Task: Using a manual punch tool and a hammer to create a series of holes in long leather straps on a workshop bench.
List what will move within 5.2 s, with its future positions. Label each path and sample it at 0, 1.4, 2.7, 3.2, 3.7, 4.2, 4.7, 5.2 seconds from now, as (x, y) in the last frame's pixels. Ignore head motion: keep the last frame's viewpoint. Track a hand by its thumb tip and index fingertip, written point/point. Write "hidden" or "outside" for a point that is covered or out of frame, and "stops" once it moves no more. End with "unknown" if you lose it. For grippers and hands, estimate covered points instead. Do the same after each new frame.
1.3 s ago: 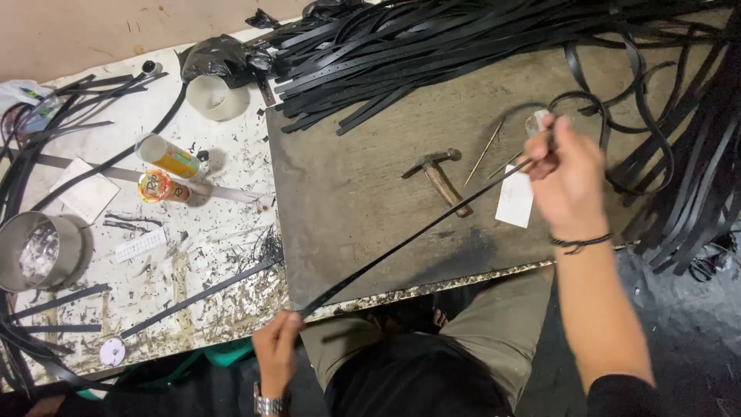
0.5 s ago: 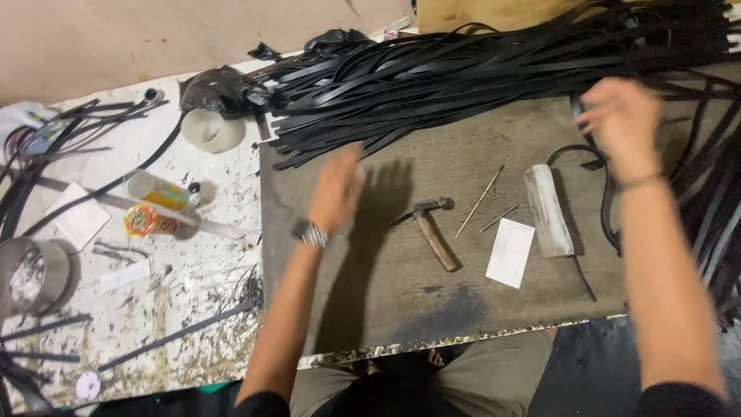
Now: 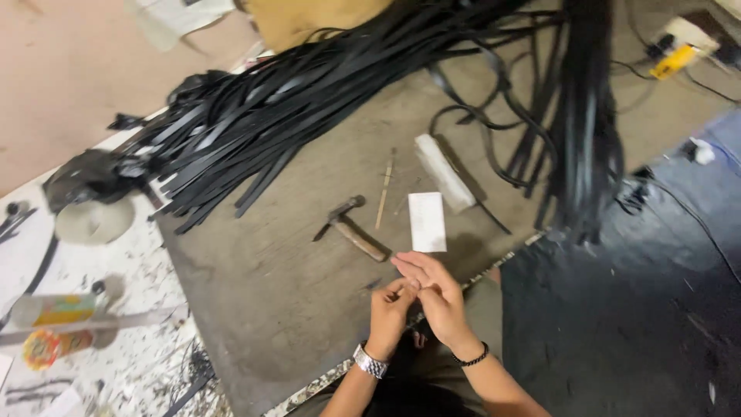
long black leather strap: hidden (551, 194) (487, 261) (489, 240) (486, 241) (466, 242) (437, 273) (454, 262)
black leather template strap with holes: (498, 168) (498, 168) (498, 168) (498, 168) (498, 168) (492, 163) (494, 151) (473, 209)
left hand: (414, 285)/(421, 289) (489, 267)/(499, 268) (276, 370)/(281, 362) (288, 359)/(294, 355) (277, 361)/(281, 353) (326, 346)/(327, 336) (327, 342)/(331, 336) (344, 343)/(350, 331)
right hand: (417, 294)/(409, 252) (531, 244)/(528, 247) (519, 235)/(511, 242) (544, 200)/(543, 229) (532, 211)/(530, 217) (507, 190)/(508, 189) (458, 231)/(463, 234) (345, 368)/(347, 363)

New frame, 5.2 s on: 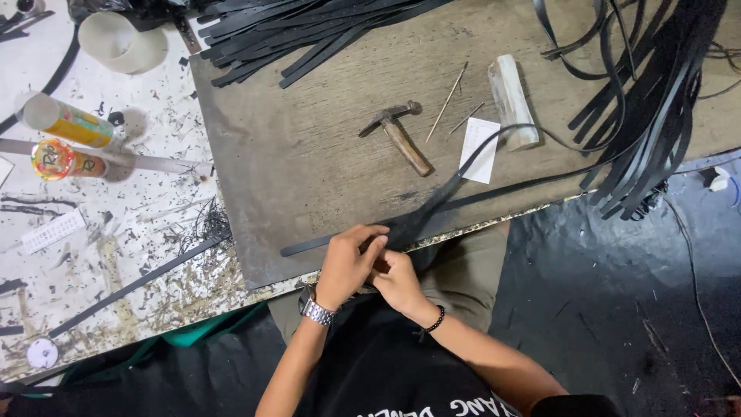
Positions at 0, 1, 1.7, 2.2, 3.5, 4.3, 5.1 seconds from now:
long black leather strap: (521, 185) (495, 195) (485, 196) (488, 195) (488, 197) (507, 191) (510, 187)
black leather template strap with holes: (556, 139) (490, 192) (476, 195) (480, 194) (480, 195) (505, 188) (507, 185)
left hand: (382, 237)/(388, 229) (354, 240)/(352, 231) (351, 235)/(350, 230) stops
right hand: (361, 269)/(363, 265) (415, 217)/(408, 213) (413, 214)/(410, 209) (413, 214)/(411, 209) (414, 215)/(412, 212) (417, 216)/(414, 212) (455, 121)/(463, 126)

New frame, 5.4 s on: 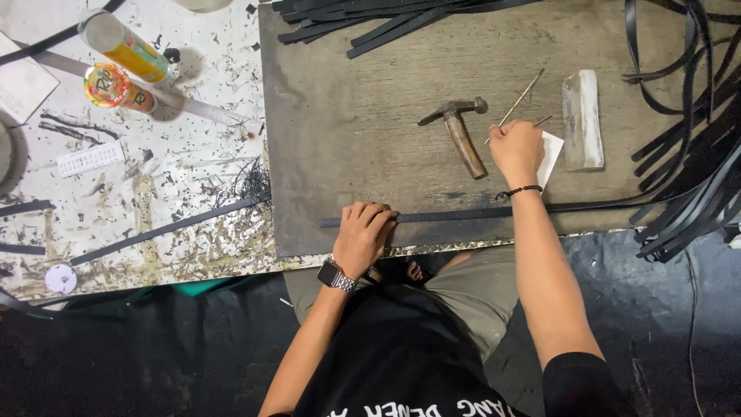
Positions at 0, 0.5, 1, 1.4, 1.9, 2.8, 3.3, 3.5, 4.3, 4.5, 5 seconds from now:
long black leather strap: (567, 208) (560, 209) (556, 210) (541, 212) (566, 209) (535, 214) (571, 211) (579, 210) (537, 210) stops
black leather template strap with holes: (567, 206) (559, 206) (556, 208) (541, 210) (567, 206) (537, 211) (573, 208) (581, 206) (537, 208) stops
thin yellowish marking stick: hidden hidden hidden hidden hidden (615, 109) (606, 132) (595, 119) (424, 221) (421, 219) (408, 219)
left hand: (394, 221)/(394, 214) (394, 221)/(394, 214) (394, 220)/(394, 214) (393, 220)/(391, 216) (400, 222)/(402, 215) (404, 222)/(408, 218) (407, 220)/(409, 217) (409, 221)/(411, 218) (395, 222)/(395, 217) (394, 222)/(389, 215) (385, 225)/(385, 216)
right hand: (495, 132)/(496, 141) (504, 128)/(502, 132) (496, 162)/(490, 161) (413, 199)/(413, 198) (435, 198)/(434, 197) (578, 163)/(584, 156) (596, 122)/(596, 120) (590, 123)/(589, 128) (411, 221)/(405, 220) (410, 218)/(404, 218) (397, 218)/(393, 219)

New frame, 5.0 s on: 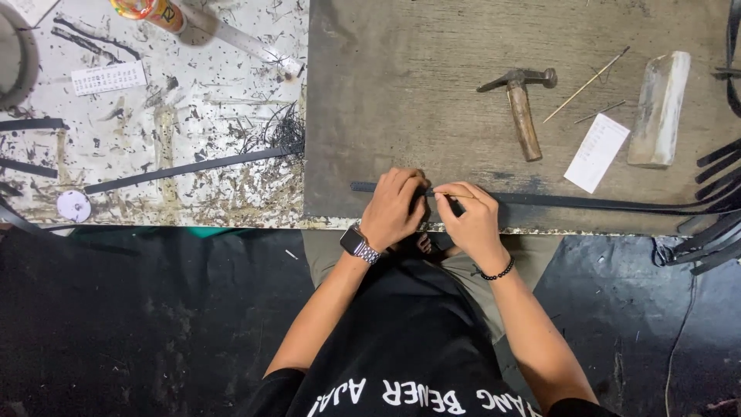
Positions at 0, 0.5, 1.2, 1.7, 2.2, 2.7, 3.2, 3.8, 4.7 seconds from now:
thin yellowish marking stick: (455, 196) (442, 194) (433, 192) (447, 191) (447, 194) (460, 195) (459, 194) (478, 200) (496, 201)
left hand: (422, 197)/(424, 188) (400, 187)/(411, 169) (411, 192)/(412, 183) (412, 188)/(415, 183) (412, 192)/(421, 186) (411, 195)/(425, 188) (412, 194)/(426, 188) (426, 192)/(426, 187) (427, 191)/(427, 187)
right hand: (438, 192)/(434, 192) (425, 190)/(421, 191) (419, 190)/(417, 190) (432, 190)/(429, 189) (433, 192)/(429, 194) (447, 192)/(442, 191) (445, 192)/(442, 191) (462, 194)/(457, 195) (477, 196)/(473, 194)

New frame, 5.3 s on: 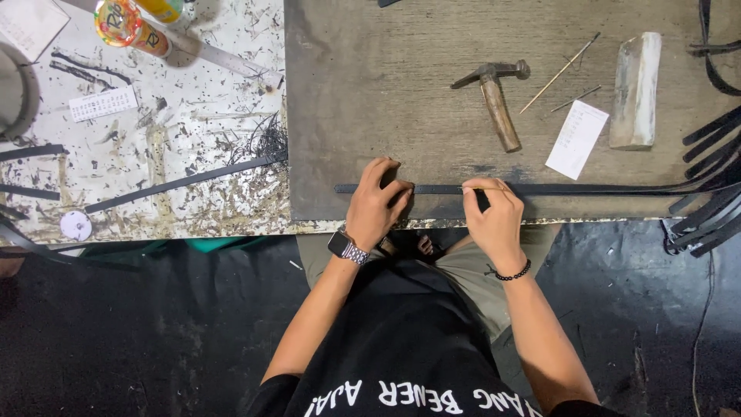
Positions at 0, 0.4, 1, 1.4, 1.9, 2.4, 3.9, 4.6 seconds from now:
thin yellowish marking stick: (483, 189) (482, 192) (494, 202) (487, 202) (488, 198) (540, 200) (506, 193) (539, 197)
left hand: (408, 189)/(407, 185) (408, 188)/(408, 184) (408, 188)/(408, 184) (408, 186)/(410, 182) (454, 193)/(451, 186) (467, 195)/(466, 190) (465, 196)/(465, 189) (469, 194)/(476, 188)
right hand: (469, 188)/(464, 186) (468, 189)/(464, 189) (487, 187)/(478, 184) (474, 193)/(472, 189) (476, 193)/(473, 187) (532, 190)/(517, 186) (492, 190)/(491, 190) (529, 192)/(523, 192)

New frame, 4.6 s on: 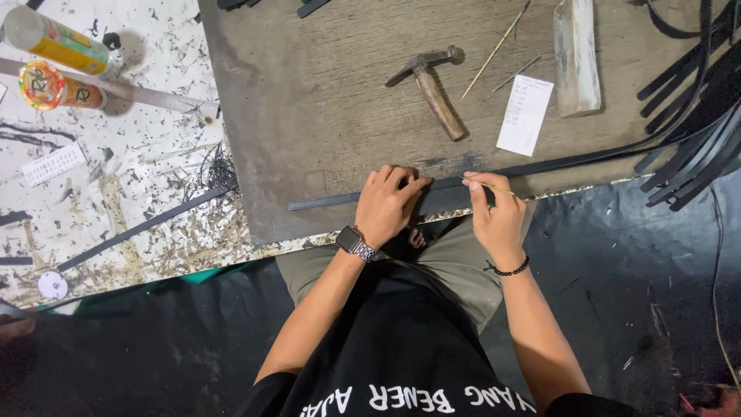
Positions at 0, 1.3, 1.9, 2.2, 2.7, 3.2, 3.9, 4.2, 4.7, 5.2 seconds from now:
long black leather strap: (533, 169) (537, 171) (545, 173) (553, 172) (571, 170) (569, 169) (640, 166) stops
black leather template strap with holes: (533, 167) (533, 168) (535, 168) (538, 167) (552, 163) (547, 162) (523, 122) (530, 125) (622, 58) (634, 111)
thin yellowish marking stick: (486, 183) (471, 183) (497, 185) (490, 186) (550, 180) (493, 180) (547, 155) (539, 170) (633, 72) (571, 72)
left hand: (420, 191)/(426, 183) (416, 192)/(428, 185) (417, 193)/(431, 184) (416, 192)/(430, 184) (417, 193)/(430, 186) (417, 185)/(427, 176) (416, 178)/(419, 170) (494, 173)/(503, 159) (471, 184)/(488, 163) (407, 186)/(414, 173)
right hand: (475, 180)/(470, 181) (454, 182)/(453, 182) (475, 182)/(475, 184) (471, 183)/(470, 185) (535, 170)/(523, 172) (482, 177)/(481, 174) (534, 139)/(535, 142) (513, 153)/(537, 145) (627, 50)/(633, 44) (559, 94)/(562, 81)

